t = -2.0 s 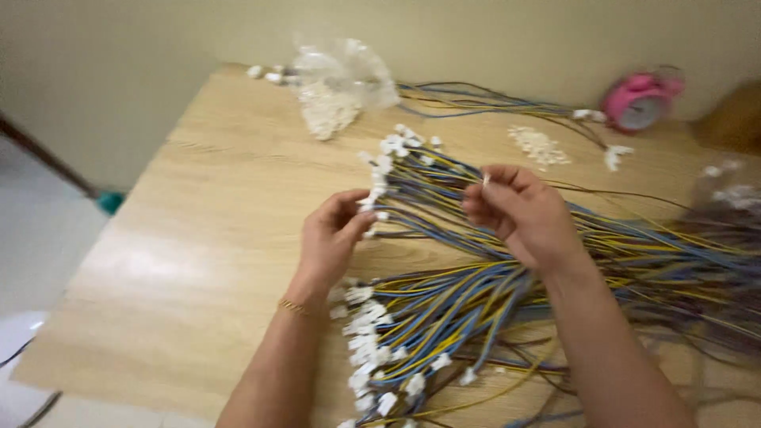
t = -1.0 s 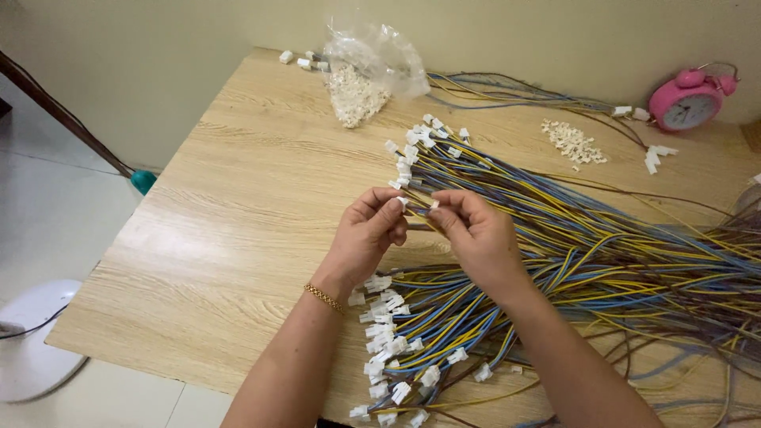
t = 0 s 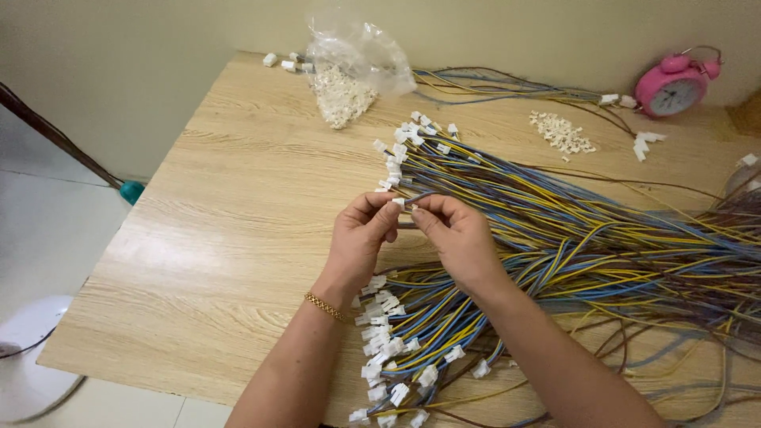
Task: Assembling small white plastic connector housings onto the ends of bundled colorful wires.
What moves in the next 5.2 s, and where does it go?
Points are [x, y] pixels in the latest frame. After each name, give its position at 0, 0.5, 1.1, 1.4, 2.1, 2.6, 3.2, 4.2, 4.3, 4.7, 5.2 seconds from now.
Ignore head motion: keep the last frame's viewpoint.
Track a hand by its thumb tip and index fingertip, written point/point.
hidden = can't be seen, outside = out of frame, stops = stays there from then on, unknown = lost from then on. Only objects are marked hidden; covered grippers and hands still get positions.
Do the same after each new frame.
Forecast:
three-wire cable with white connector: [401, 203] [411, 210] [407, 209] [408, 209] [408, 209] [409, 215] [407, 216] [382, 209] [384, 209] [389, 199] [397, 203]
small white plastic clip: hidden hidden hidden hidden hidden hidden hidden hidden hidden [535, 127] [392, 225]
left hand: [395, 205]/[398, 200] [403, 215]/[407, 206] [399, 212]/[401, 206] [401, 214]/[403, 207] [401, 217]/[404, 208] [405, 221]/[407, 212] [401, 223]/[403, 214] [376, 210]/[379, 206] [377, 212]/[381, 206] [382, 204]/[383, 192] [389, 203]/[393, 193]
right hand: [418, 214]/[412, 210] [418, 216]/[415, 210] [419, 216]/[413, 215] [419, 214]/[416, 214] [421, 215]/[417, 212] [419, 220]/[419, 220] [421, 219]/[413, 218] [565, 166]/[572, 164] [561, 170]/[571, 172] [537, 135]/[532, 138] [399, 230]/[388, 224]

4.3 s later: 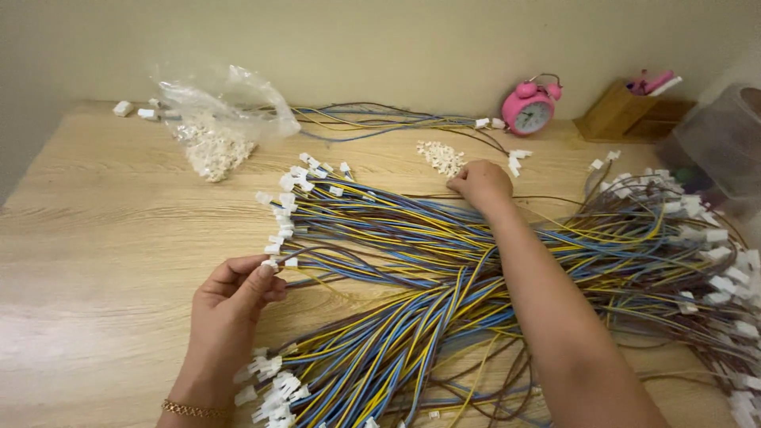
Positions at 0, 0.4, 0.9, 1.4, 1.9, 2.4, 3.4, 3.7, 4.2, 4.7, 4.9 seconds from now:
three-wire cable with white connector: [271, 264] [275, 252] [284, 255] [293, 258] [297, 260] [298, 265] hidden hidden hidden hidden hidden
three-wire cable with white connector: [291, 284] [291, 284] [291, 284] [291, 284] [291, 284] [291, 284] [291, 284] [273, 284] [274, 275] stops
small white plastic clip: hidden [410, 158] [282, 282] [293, 268] [295, 268] [297, 271] hidden hidden hidden hidden hidden
left hand: [263, 270]/[267, 261] [266, 260]/[268, 245] [274, 258]/[279, 245] [285, 264]/[288, 251] [288, 268]/[291, 253] [291, 273]/[294, 259] [280, 291]/[273, 274] [280, 288]/[279, 273] [281, 283]/[280, 271] [285, 274]/[282, 264] [285, 273]/[282, 258]
right hand: [448, 186]/[457, 186] [413, 166]/[411, 168] [290, 287]/[278, 280] [302, 267]/[293, 258] [304, 268]/[302, 266] [307, 271]/[300, 272] [340, 274]/[343, 270] [474, 170]/[472, 168] [451, 179]/[458, 173] [460, 157]/[464, 152] [460, 145]/[453, 142]

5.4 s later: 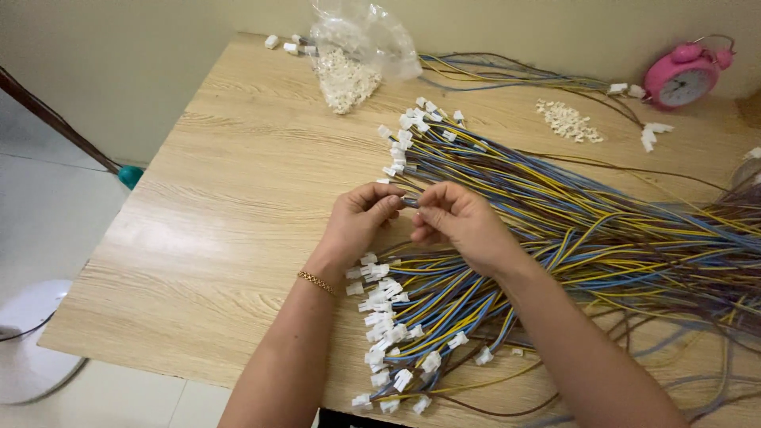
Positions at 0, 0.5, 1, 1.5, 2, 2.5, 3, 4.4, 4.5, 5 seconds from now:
right hand: [425, 209]/[423, 206] [421, 207]/[420, 194] [421, 207]/[421, 194] [412, 217]/[413, 203] [416, 213]/[414, 205] [421, 202]/[416, 200] [413, 206]/[411, 202] [476, 195]/[467, 198] [544, 155]/[541, 153] [575, 157]/[585, 153]

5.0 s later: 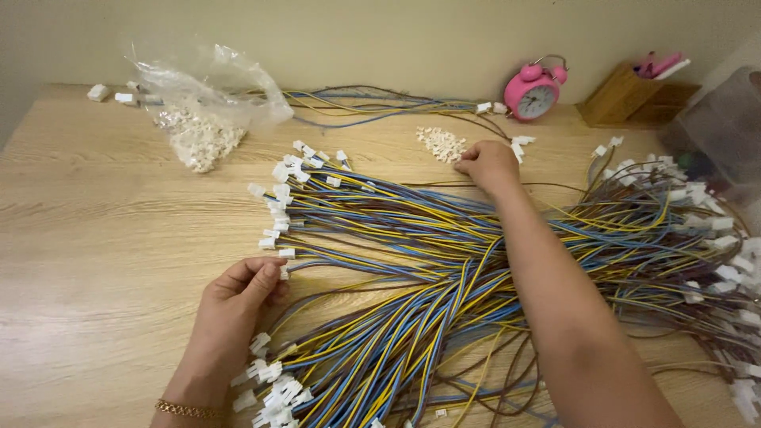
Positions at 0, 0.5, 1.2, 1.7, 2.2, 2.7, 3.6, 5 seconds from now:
three-wire cable with white connector: [284, 272] [283, 257] [283, 257] [291, 257] [295, 263] [292, 261] [292, 268] [281, 263]
small white plastic clip: hidden hidden [292, 308] [289, 269] [292, 270] [293, 271] [293, 274] hidden
left hand: [272, 268]/[283, 263] [270, 252]/[281, 257] [270, 252]/[278, 257] [278, 256]/[285, 254] [285, 263]/[290, 259] [283, 263]/[287, 260] [279, 265]/[285, 266] [266, 256]/[275, 259]
right hand: [457, 167]/[465, 162] [458, 143]/[461, 145] [298, 308]/[291, 295] [301, 269]/[296, 266] [297, 269]/[291, 268] [293, 268]/[289, 268] [296, 272]/[287, 273] [298, 263]/[286, 270]

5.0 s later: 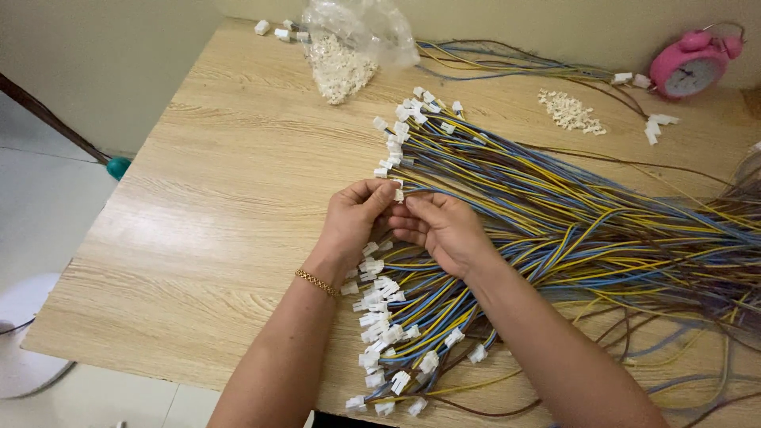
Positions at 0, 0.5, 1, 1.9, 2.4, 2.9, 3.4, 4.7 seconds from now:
three-wire cable with white connector: [400, 195] [403, 195] [386, 227] hidden hidden hidden hidden hidden
three-wire cable with white connector: [380, 172] [380, 172] [380, 172] [402, 171] [389, 182] [390, 168] [393, 168] [401, 171]
small white plastic clip: hidden hidden hidden hidden hidden [549, 100] [427, 174] [421, 179]
left hand: [389, 185]/[395, 191] [394, 188]/[399, 189] [386, 219]/[389, 221] [384, 181]/[385, 169] [375, 183]/[386, 177] [384, 168]/[390, 161] [391, 170]/[398, 165] [391, 169]/[397, 165]
right hand: [414, 197]/[402, 202] [412, 197]/[405, 201] [458, 197]/[457, 210] [602, 153]/[608, 146] [600, 144]/[602, 146] [556, 105]/[555, 96] [434, 175]/[428, 165] [422, 183]/[419, 174]

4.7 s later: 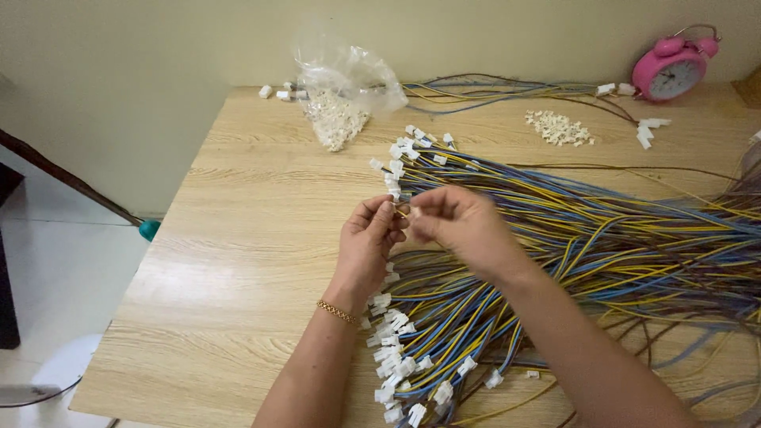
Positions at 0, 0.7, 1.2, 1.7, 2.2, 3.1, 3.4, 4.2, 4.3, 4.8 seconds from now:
left hand: [388, 206]/[394, 201] [400, 213]/[405, 206] [397, 213]/[401, 206] [401, 217]/[403, 210] [402, 222]/[403, 216] [397, 217]/[399, 209] [398, 217]/[401, 211] [397, 221]/[397, 216] [397, 222]/[399, 216] [375, 214]/[378, 203]
right hand: [417, 216]/[413, 208] [415, 215]/[417, 213] [416, 214]/[412, 209] [415, 218]/[417, 219] [414, 223]/[415, 221] [414, 220]/[414, 219] [415, 220]/[414, 222] [410, 224]/[408, 228] [410, 222]/[407, 226] [613, 158]/[615, 153]

